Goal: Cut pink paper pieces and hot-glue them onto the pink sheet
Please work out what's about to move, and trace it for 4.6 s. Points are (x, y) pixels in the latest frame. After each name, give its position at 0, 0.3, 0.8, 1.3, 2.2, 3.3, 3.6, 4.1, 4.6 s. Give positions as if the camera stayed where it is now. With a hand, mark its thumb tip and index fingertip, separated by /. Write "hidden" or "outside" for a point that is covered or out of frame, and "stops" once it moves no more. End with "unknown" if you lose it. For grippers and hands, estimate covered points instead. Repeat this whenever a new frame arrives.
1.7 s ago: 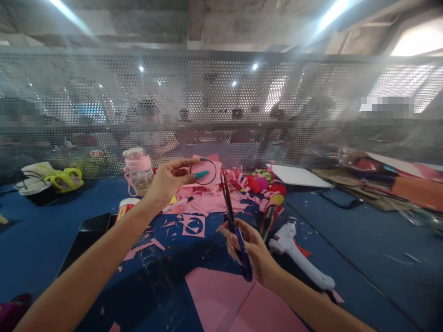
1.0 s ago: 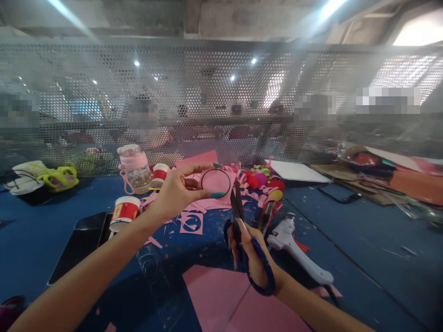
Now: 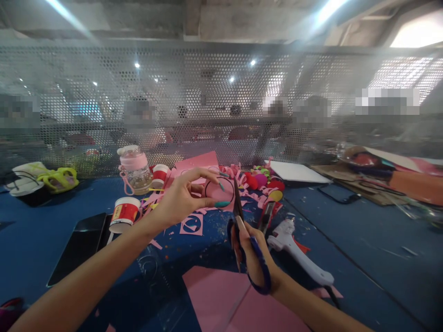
pink paper circle with black outline: (219, 192) (219, 191) (219, 191) (220, 192) (217, 194) (214, 194) (215, 197) stops
left hand: (223, 203)/(217, 184) (223, 203)/(215, 190) (223, 203)/(215, 189) (223, 203)/(215, 190) (220, 206)/(219, 193) (214, 203)/(215, 191) (212, 205)/(215, 193) (211, 206)/(215, 195) (208, 201)/(212, 194)

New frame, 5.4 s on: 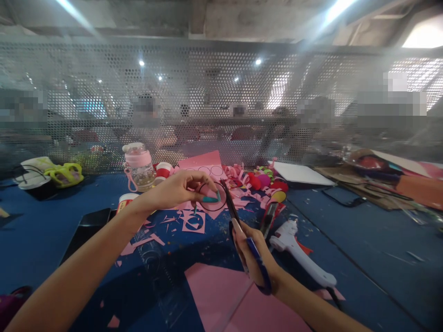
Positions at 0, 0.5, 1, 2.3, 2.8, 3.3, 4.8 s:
left hand: (208, 198)/(215, 192) (206, 196)/(210, 194) (215, 194)/(216, 189) (215, 196)/(216, 190) (212, 195)/(215, 188) (212, 194)/(216, 187) (213, 190)/(214, 180)

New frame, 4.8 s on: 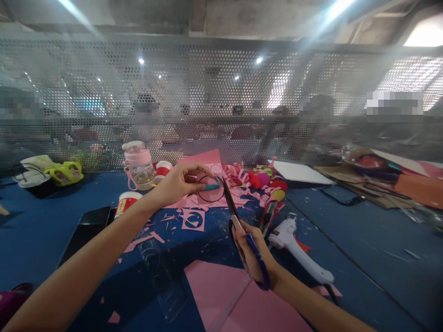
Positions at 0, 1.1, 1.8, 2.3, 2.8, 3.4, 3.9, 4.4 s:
left hand: (213, 188)/(213, 178) (213, 189)/(214, 179) (216, 187)/(208, 163) (215, 187)/(207, 162) (215, 184)/(207, 164) (217, 189)/(204, 179) (219, 194)/(210, 176) (218, 193)/(209, 175)

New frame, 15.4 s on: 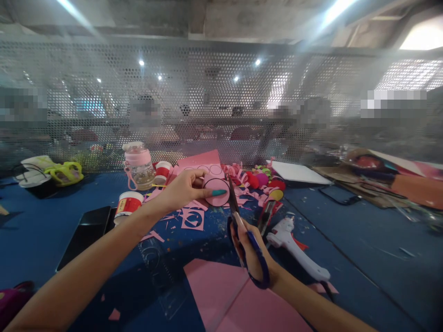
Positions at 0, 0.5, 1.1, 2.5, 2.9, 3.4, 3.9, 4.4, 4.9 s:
left hand: (220, 194)/(215, 185) (220, 194)/(215, 185) (221, 194)/(213, 183) (217, 195)/(215, 178) (218, 196)/(216, 178) (218, 196)/(216, 179) (216, 191)/(212, 174) stops

